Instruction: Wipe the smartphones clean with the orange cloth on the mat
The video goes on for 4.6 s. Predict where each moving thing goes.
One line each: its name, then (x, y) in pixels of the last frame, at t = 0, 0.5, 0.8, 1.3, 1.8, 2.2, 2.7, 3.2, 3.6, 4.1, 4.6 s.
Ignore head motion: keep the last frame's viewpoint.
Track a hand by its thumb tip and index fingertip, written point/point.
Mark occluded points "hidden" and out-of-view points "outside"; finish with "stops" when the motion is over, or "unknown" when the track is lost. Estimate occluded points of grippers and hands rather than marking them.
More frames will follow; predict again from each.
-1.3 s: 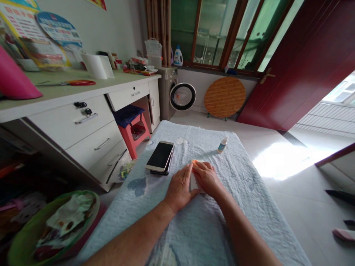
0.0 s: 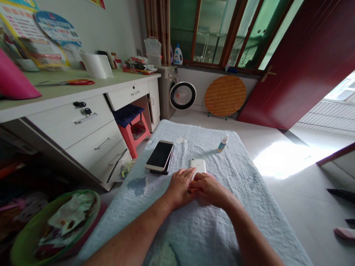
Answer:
orange cloth: (194, 190) (212, 196) (198, 192) (192, 189) (208, 197) (203, 198) (203, 204) (215, 200) (221, 199) (208, 193) (203, 181)
left hand: (198, 193)/(198, 170) (191, 186)/(199, 175) (191, 179)/(198, 175) (193, 179)/(197, 171) (189, 181)/(198, 176) (191, 181)/(199, 176) (193, 181)/(199, 176) (192, 182)/(199, 177) (192, 182)/(198, 177) (195, 191)/(198, 177) (195, 191)/(199, 170)
right hand: (193, 190)/(189, 195) (204, 192)/(201, 198) (198, 191)/(196, 195) (192, 189)/(188, 191) (202, 194)/(199, 194) (198, 193)/(196, 192) (194, 192)/(191, 190) (208, 194)/(205, 192) (212, 189)/(208, 188) (199, 183)/(198, 184) (199, 170)/(197, 172)

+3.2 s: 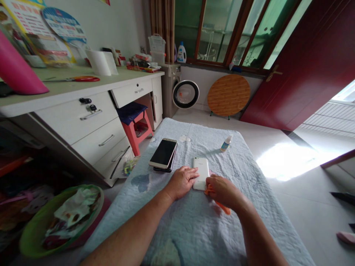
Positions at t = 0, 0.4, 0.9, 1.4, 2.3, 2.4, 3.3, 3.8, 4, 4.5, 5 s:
orange cloth: (217, 199) (223, 198) (211, 192) (206, 180) (205, 188) (207, 187) (204, 176) (198, 161) (192, 163) (191, 169) (191, 175)
left hand: (195, 180)/(201, 176) (195, 180)/(201, 176) (198, 190)/(201, 175) (198, 189)/(202, 169) (198, 190)/(200, 166) (198, 190)/(199, 166) (201, 190)/(201, 185) (201, 188)/(200, 192) stops
right hand: (210, 192)/(208, 191) (215, 188)/(211, 187) (202, 182)/(201, 182) (202, 169)/(200, 171) (197, 178)/(194, 180) (199, 176)/(197, 177) (203, 170)/(200, 171) (198, 165)/(195, 167) (194, 164)/(190, 167) (194, 173)/(185, 173) (193, 173)/(189, 177)

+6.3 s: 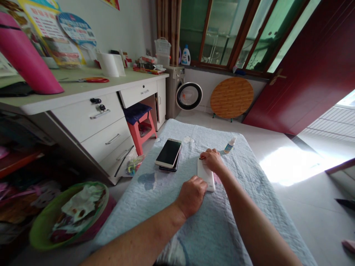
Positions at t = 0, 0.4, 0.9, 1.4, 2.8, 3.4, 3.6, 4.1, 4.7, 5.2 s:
orange cloth: (202, 157) (210, 159) (214, 172) (220, 191) (223, 187) (228, 183) (229, 180) (233, 178) stops
left hand: (208, 188)/(204, 193) (206, 188)/(204, 193) (206, 188)/(204, 194) (206, 188)/(204, 193) (206, 188)/(207, 189) (208, 192)/(202, 172) (209, 193)/(202, 171) (211, 188)/(204, 173) (205, 187)/(207, 173) (210, 183)/(212, 173)
right hand: (204, 157)/(201, 159) (211, 159)/(208, 160) (214, 170)/(212, 171) (218, 184)/(214, 184) (218, 183)/(216, 181) (225, 171)/(223, 172) (225, 168)/(226, 164) (212, 176)/(210, 174) (209, 172)/(206, 171) (209, 170)/(208, 167)

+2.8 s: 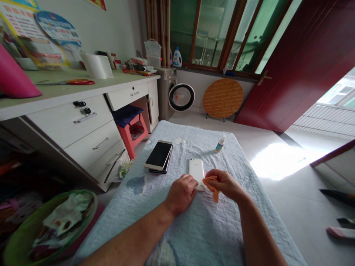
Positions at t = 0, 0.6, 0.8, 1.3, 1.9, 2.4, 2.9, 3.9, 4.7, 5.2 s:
orange cloth: (211, 186) (217, 181) (218, 178) stops
white smartphone: (196, 174) (197, 174) (197, 174) (196, 174) (198, 173) (199, 170) (214, 169) (235, 168) (236, 169) (238, 170)
left hand: (196, 188)/(197, 189) (199, 192)/(193, 172) (200, 192)/(193, 172) (201, 188)/(194, 174) (196, 187)/(198, 173) (200, 183)/(202, 172) (202, 191)/(204, 171) (197, 190)/(203, 180) (197, 190)/(203, 180) (196, 184)/(203, 176)
right hand: (208, 182)/(206, 181) (215, 169)/(214, 171) (215, 167)/(216, 163) (203, 176)/(201, 174) (199, 172)/(196, 171) (198, 170)/(198, 167) unknown

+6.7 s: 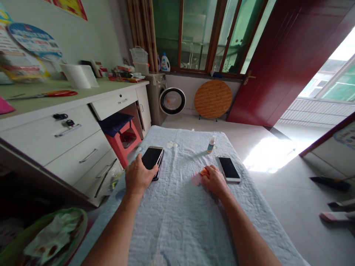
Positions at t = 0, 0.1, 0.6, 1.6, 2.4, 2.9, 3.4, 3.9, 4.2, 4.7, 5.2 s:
orange cloth: (205, 173) (204, 173) (204, 173) (205, 173) (194, 172) (193, 179) (195, 158) (193, 160) (192, 160) (186, 160) (186, 161)
gold smartphone with black screen: (150, 160) (150, 159) (178, 163) (187, 174) (191, 175) stops
left hand: (155, 164)/(142, 153) (154, 163)/(140, 152) (178, 173)/(166, 153) (188, 192)/(186, 172) (192, 191)/(189, 174) (193, 191)/(189, 173) (191, 191)/(190, 173) (194, 191)/(190, 173) stops
right hand: (206, 176)/(205, 177) (206, 176)/(205, 177) (206, 176)/(204, 176) (206, 176)/(204, 177) (196, 176)/(193, 173) (196, 181)/(188, 180) (197, 160)/(195, 161) (188, 163)/(183, 163) (194, 161)/(191, 161) (190, 162)/(185, 161) (190, 167)/(183, 168)

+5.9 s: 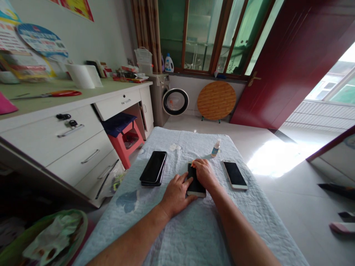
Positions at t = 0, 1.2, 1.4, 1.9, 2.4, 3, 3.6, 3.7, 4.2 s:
orange cloth: (193, 166) (201, 173) (203, 181) (206, 195) (198, 169) (199, 165) (199, 163) (201, 163) (203, 182)
right hand: (197, 167)/(191, 168) (205, 174)/(202, 175) (206, 181)/(204, 183) (206, 192)/(203, 194) (199, 168)/(197, 170) (188, 161)/(189, 162) (199, 162)/(201, 165) (200, 163)/(202, 166) (203, 181)/(203, 182)

